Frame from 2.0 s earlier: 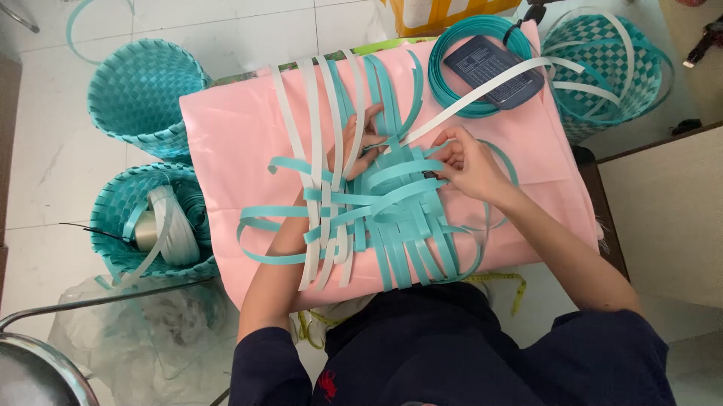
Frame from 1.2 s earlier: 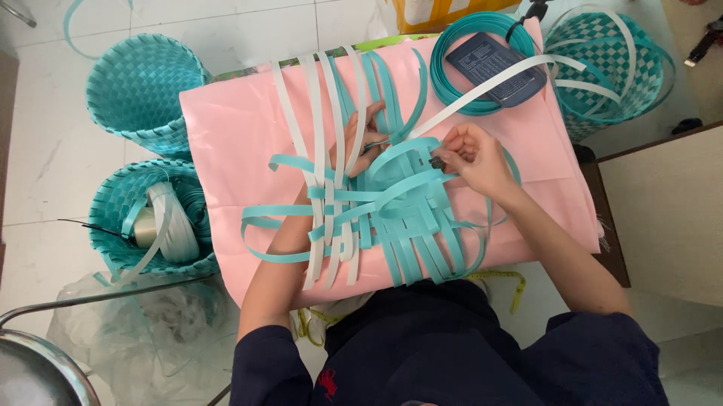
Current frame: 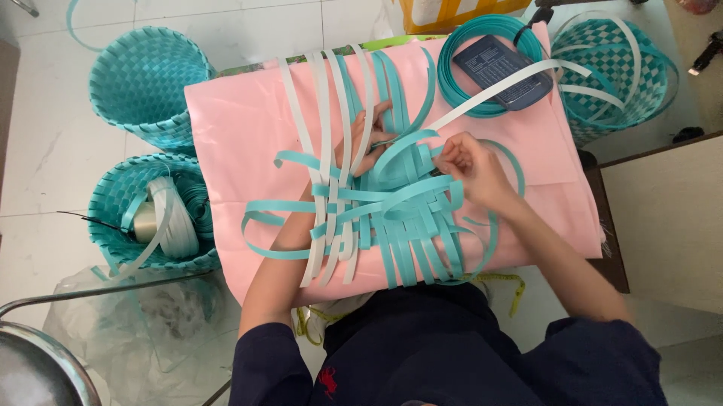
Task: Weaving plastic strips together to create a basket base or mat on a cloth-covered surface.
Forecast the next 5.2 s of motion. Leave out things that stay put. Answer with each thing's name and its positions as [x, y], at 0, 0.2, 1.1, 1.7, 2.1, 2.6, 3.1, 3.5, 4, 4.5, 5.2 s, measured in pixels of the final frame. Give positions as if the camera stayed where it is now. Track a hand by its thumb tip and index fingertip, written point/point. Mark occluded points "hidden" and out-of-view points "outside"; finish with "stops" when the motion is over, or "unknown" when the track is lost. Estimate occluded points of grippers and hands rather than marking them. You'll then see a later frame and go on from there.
black binder clip: [438, 173] [438, 173] [438, 173] [438, 173] [438, 173] [438, 173] [453, 174] [479, 162] stops
left hand: [387, 141]/[402, 143] [386, 139]/[403, 140] [387, 145]/[403, 137] [394, 148]/[401, 141] [391, 141]/[405, 139] [394, 144]/[406, 122] [397, 145]/[406, 114] [392, 144]/[403, 136] [394, 148]/[400, 138] [392, 144]/[414, 139] [389, 144]/[405, 142]
right hand: [445, 167]/[445, 154] [440, 170]/[449, 155] [439, 155]/[419, 158] [427, 140]/[421, 144] [456, 140]/[464, 144] [439, 167]/[441, 167] [453, 168]/[455, 143] [473, 171]/[469, 153] [435, 143]/[426, 150] [428, 143]/[431, 149] [408, 98]/[424, 121]

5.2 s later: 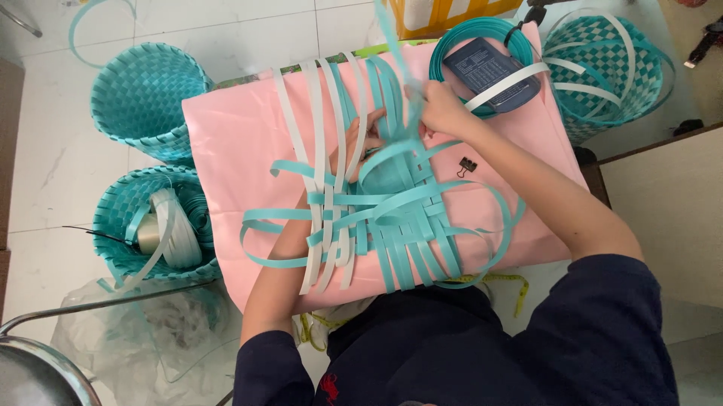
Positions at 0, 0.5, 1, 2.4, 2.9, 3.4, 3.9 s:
black binder clip: [467, 166] [467, 166] [467, 166] [470, 170] [453, 177] [440, 180] [435, 182]
right hand: [399, 102]/[416, 125] [475, 158]/[477, 148] [468, 161]/[452, 152] [464, 168]/[461, 158] [462, 173]/[470, 144] [446, 174]/[452, 154] [444, 175]/[459, 165]

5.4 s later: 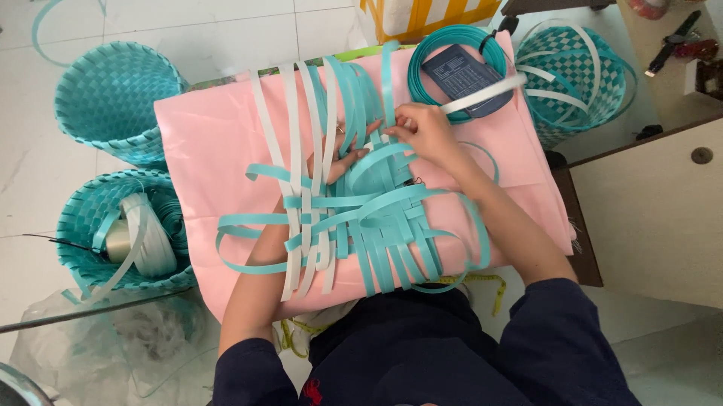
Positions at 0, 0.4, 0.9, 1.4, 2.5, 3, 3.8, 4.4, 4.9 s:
long white plastic strip: [468, 101] [474, 105] [460, 93] [444, 55] [391, 57] [394, 62] [393, 135] [486, 110] [476, 100]
left hand: [378, 144]/[387, 121] [374, 142]/[382, 134] [367, 149]/[376, 131] [358, 151]/[364, 130] [364, 153]/[370, 130] [368, 152]/[376, 128] [378, 146]/[380, 120] [378, 142]/[379, 124] [372, 152]/[381, 124]
right hand: [388, 131]/[394, 123] [390, 121]/[396, 124] [398, 147]/[400, 148] [397, 126]/[399, 129] [408, 106]/[393, 95] [409, 107]/[414, 120] [388, 132]/[400, 126] [411, 118]/[418, 119] [406, 129]/[403, 130]

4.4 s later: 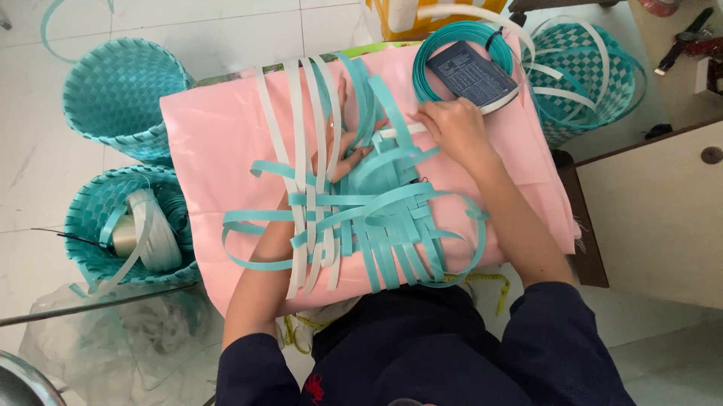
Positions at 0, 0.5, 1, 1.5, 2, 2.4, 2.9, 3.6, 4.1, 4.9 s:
long white plastic strip: [491, 107] [482, 96] [486, 104] [484, 103] [485, 104] [440, 73] [445, 68] [493, 106] [479, 143] [484, 141]
left hand: [382, 138]/[383, 120] [376, 148]/[385, 120] [380, 141]/[387, 114] [374, 137]/[379, 111] [377, 131]/[378, 107] [373, 130]/[372, 109] [373, 129]/[371, 110] [372, 129]/[365, 104] [381, 120]/[360, 103] [288, 191]/[296, 181]
right hand: [415, 114]/[423, 116] [410, 125]/[407, 127] [425, 150]/[422, 149] [416, 156]/[414, 154] [417, 152]/[415, 144] [387, 162]/[371, 137] [393, 130]/[388, 99] [414, 153]/[412, 152] [393, 165]/[401, 162] [401, 155]/[401, 165]

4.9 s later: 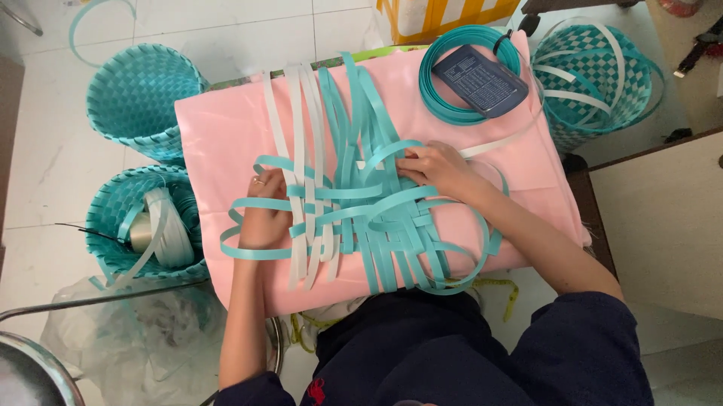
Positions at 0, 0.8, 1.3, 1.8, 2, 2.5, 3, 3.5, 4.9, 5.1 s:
left hand: [290, 195]/[299, 185] [286, 376]/[290, 371] [295, 198]/[298, 169] [345, 150]/[332, 133] [343, 157]/[339, 144] [347, 157]/[348, 148] [337, 148]/[336, 149] [333, 131]/[325, 126] [335, 141]/[321, 118] [359, 146]/[329, 120]

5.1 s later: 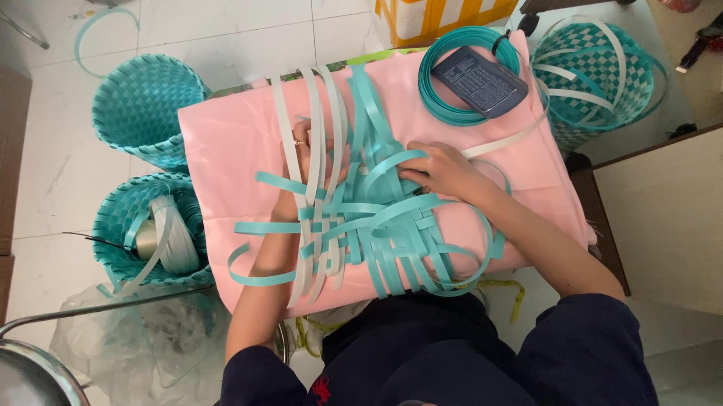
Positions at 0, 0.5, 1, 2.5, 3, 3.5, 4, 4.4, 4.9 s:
left hand: [359, 149]/[329, 124] [354, 165]/[347, 160] [352, 150]/[350, 162] [356, 145]/[351, 141] [362, 149]/[340, 130] [361, 144]/[353, 148] [367, 151]/[348, 119] [360, 163]/[367, 155] [358, 162]/[365, 166]
right hand: [402, 172]/[403, 168] [398, 173]/[401, 170] [402, 171]/[400, 168] [401, 173]/[402, 170] [402, 172]/[401, 169] [397, 168]/[414, 163] [399, 164]/[397, 155] [399, 166]/[393, 150] [399, 170]/[400, 146]

